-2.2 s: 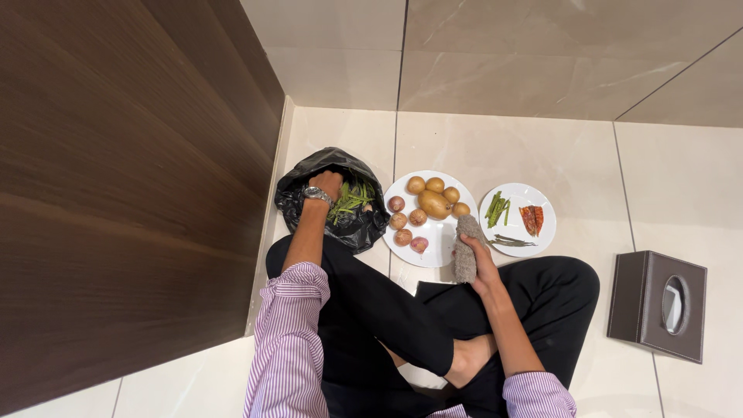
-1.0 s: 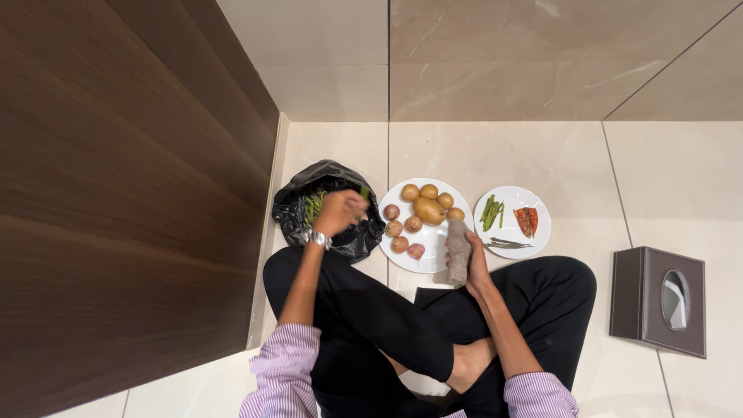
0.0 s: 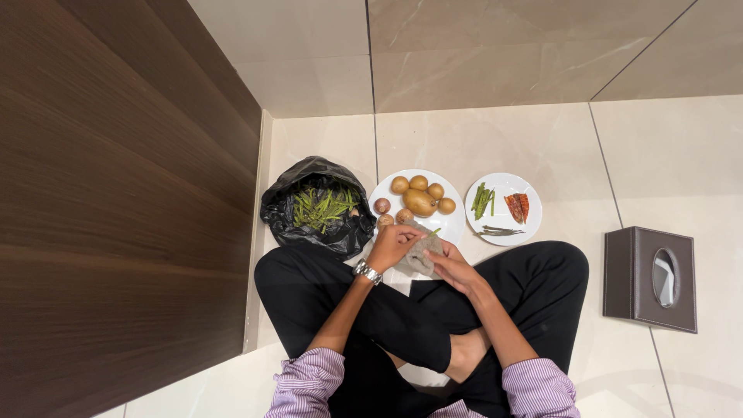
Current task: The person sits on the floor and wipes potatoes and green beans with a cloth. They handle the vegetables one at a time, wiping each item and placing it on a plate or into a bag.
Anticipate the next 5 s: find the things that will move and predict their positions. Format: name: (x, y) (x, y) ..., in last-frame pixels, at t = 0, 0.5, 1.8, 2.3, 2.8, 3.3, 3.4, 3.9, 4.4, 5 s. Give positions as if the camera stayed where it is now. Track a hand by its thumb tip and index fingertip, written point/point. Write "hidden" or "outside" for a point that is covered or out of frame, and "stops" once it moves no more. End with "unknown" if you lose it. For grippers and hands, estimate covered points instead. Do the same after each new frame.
grey cloth: (423, 253) (432, 243) (457, 238) (430, 254) (462, 237) (432, 251) (431, 251) (429, 255) (434, 249) (444, 247)
left hand: (421, 238)/(424, 233) (416, 243)/(418, 237) (414, 237)/(411, 222) (416, 254)/(419, 237) (417, 253)/(420, 231) (421, 239)/(421, 227) (421, 240)/(421, 228) (417, 235)/(410, 223) (425, 243)/(417, 227) (422, 236)/(414, 221)
right hand: (425, 251)/(417, 242) (438, 235)/(426, 239) (466, 231)/(457, 229) (429, 249)/(420, 246) (475, 230)/(462, 230) (433, 244)/(425, 242) (432, 242)/(424, 243) (430, 245)/(422, 241) (436, 236)/(429, 234) (445, 237)/(436, 240)

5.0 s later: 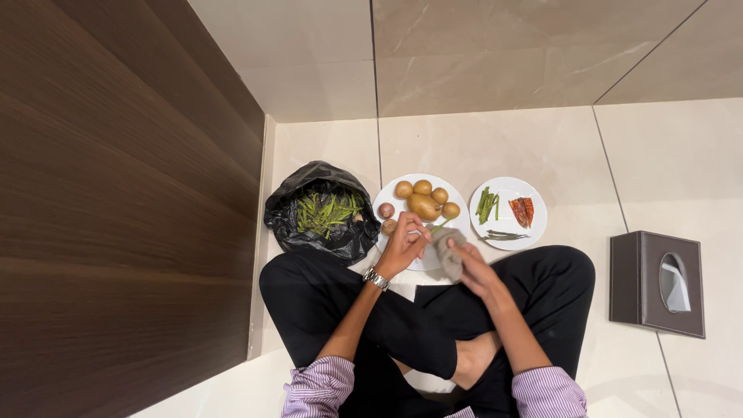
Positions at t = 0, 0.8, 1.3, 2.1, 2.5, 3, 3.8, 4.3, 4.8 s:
grey cloth: (449, 251) (476, 237) (435, 261) (455, 247) (444, 253) (430, 264) (436, 258) (435, 267) (462, 230)
green bean: (439, 228) (439, 238) (441, 239) (442, 237) (443, 236) hidden hidden hidden (440, 195)
left hand: (427, 240)/(420, 225) (426, 247)/(418, 232) (427, 252)/(425, 235) (423, 235)/(414, 220) (430, 252)/(429, 231) (432, 243)/(429, 233) (428, 239)/(424, 237) (394, 212)/(392, 211) (428, 208)/(427, 202)
right hand: (450, 241)/(441, 243) (485, 225)/(471, 226) (435, 249)/(428, 245) (467, 230)/(453, 237) (447, 237)/(437, 239) (425, 255)/(425, 249) (436, 246)/(428, 253) (435, 254)/(428, 260) (481, 221)/(463, 220)

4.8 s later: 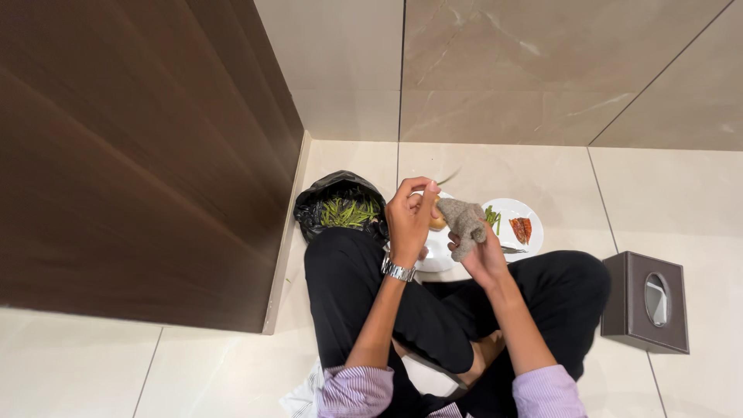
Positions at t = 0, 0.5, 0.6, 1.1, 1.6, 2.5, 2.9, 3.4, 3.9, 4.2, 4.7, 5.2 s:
grey cloth: (462, 225) (464, 227) (444, 235) (458, 227) (435, 251) (442, 253) (447, 253) (438, 249) (441, 251) (434, 258) (449, 249) (439, 258)
green bean: (445, 180) (462, 206) (454, 209) (442, 228) hidden hidden hidden (434, 225) (434, 230) (433, 233) (433, 238) (433, 244)
left hand: (435, 189)/(434, 187) (450, 217)/(444, 200) (438, 227)/(436, 208) (435, 234)/(427, 223) (429, 239)/(428, 224) (429, 241)/(431, 224) (432, 253)/(427, 236) (426, 237)/(427, 227) (425, 233)/(423, 227) (425, 233)/(424, 231) (433, 231)/(430, 226) (432, 232)/(429, 229)
right hand: (478, 218)/(464, 218) (467, 223)/(449, 218) (449, 230)/(440, 224) (464, 218)/(454, 221) (433, 234)/(422, 244) (438, 239)/(431, 243) (444, 236)/(439, 242) (440, 235)/(432, 239) (435, 245)/(433, 243) (428, 252)/(425, 250) (453, 227)/(435, 223) (447, 231)/(429, 238)

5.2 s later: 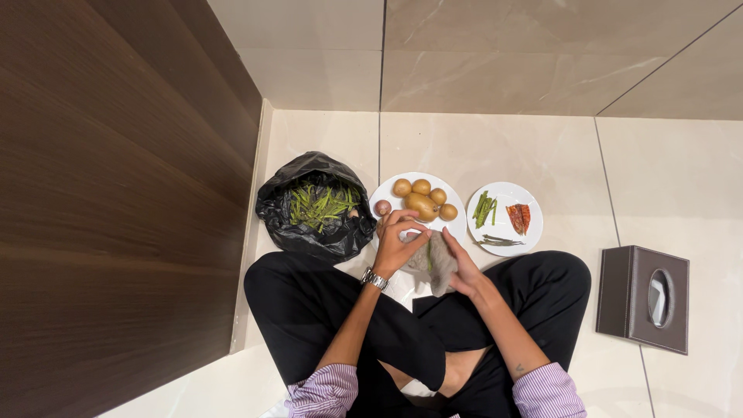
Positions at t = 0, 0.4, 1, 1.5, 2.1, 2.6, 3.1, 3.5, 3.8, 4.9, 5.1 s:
grey cloth: (435, 261) (430, 263) (437, 262) (441, 251) (443, 256) (445, 253) (448, 246) (475, 233) (456, 243) (429, 261) (437, 263)
green bean: (430, 251) (429, 243) (428, 230) (427, 219) hidden hidden hidden (449, 243) (428, 264) (413, 228) (422, 235)
left hand: (429, 236)/(425, 232) (422, 236)/(420, 233) (391, 210)/(391, 208) (423, 233)/(421, 227) (441, 251)/(434, 245) (437, 253)/(439, 247) (436, 253)/(440, 248) (433, 248)/(435, 244) (417, 243)/(419, 242) (402, 217)/(401, 216) (383, 206)/(381, 204)
right hand: (445, 232)/(424, 236) (428, 239)/(416, 245) (434, 237)/(427, 242) (457, 228)/(431, 227) (449, 233)/(431, 238) (445, 232)/(433, 234) (453, 231)/(446, 225) (484, 219)/(473, 215) (467, 220)/(451, 221) (426, 243)/(417, 244) (433, 241)/(425, 245)

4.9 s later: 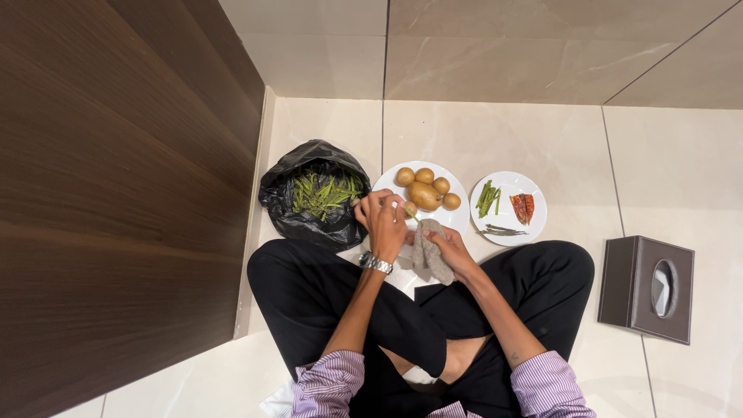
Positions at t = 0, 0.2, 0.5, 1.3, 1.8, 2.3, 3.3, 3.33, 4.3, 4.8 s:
grey cloth: (430, 252) (438, 253) (440, 242) (448, 236) (441, 246) (431, 250) (425, 257) (425, 257) (426, 255) (433, 257)
green bean: (413, 218) (422, 225) (438, 235) hidden hidden hidden hidden hidden hidden (396, 211)
left hand: (403, 207)/(402, 206) (384, 196)/(381, 194) (424, 218)/(423, 215) (439, 242)/(439, 239) (430, 234)/(427, 229) (422, 225)/(420, 220) (414, 212)/(411, 209) (415, 214)/(412, 211) (419, 231)/(417, 228) (386, 202)/(384, 200)
right hand: (427, 233)/(418, 235) (434, 231)/(426, 236) (452, 223)/(434, 221) (458, 227)/(450, 222) (449, 220)/(431, 223) (445, 222)/(425, 224) (426, 238)/(416, 238) (426, 237)/(417, 238) (427, 231)/(416, 237) (426, 235)/(422, 244)

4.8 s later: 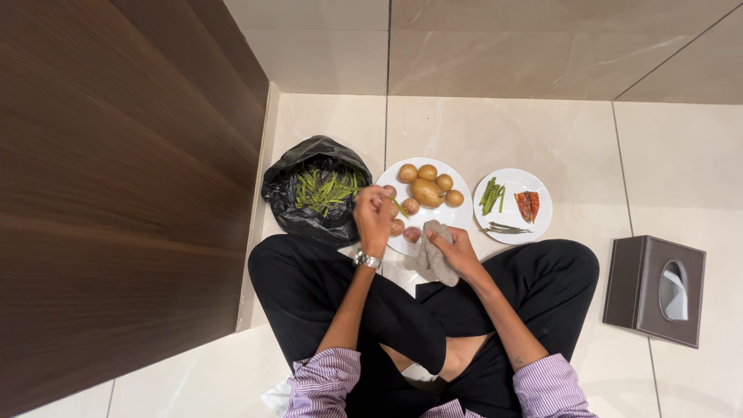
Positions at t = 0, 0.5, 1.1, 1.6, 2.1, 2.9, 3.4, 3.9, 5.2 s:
grey cloth: (435, 253) (451, 239) (432, 250) (426, 271) (447, 269) (449, 244) (442, 242) (446, 242) (439, 239)
green bean: (398, 207) (441, 218) hidden hidden (487, 191) stops
left hand: (389, 198)/(386, 195) (441, 246)/(442, 236) (425, 222)/(421, 219) (434, 172)/(438, 164) (486, 176)/(485, 178) (323, 194)/(316, 185) (327, 196)/(325, 182) (320, 183)/(320, 179) (414, 201)/(416, 198)
right hand: (429, 231)/(425, 240) (459, 216)/(446, 214) (428, 229)/(419, 231) (414, 258)/(413, 259) (425, 244)/(414, 234) (450, 216)/(438, 219) (445, 215)/(435, 218) (451, 213)/(441, 215) (447, 223)/(437, 210)

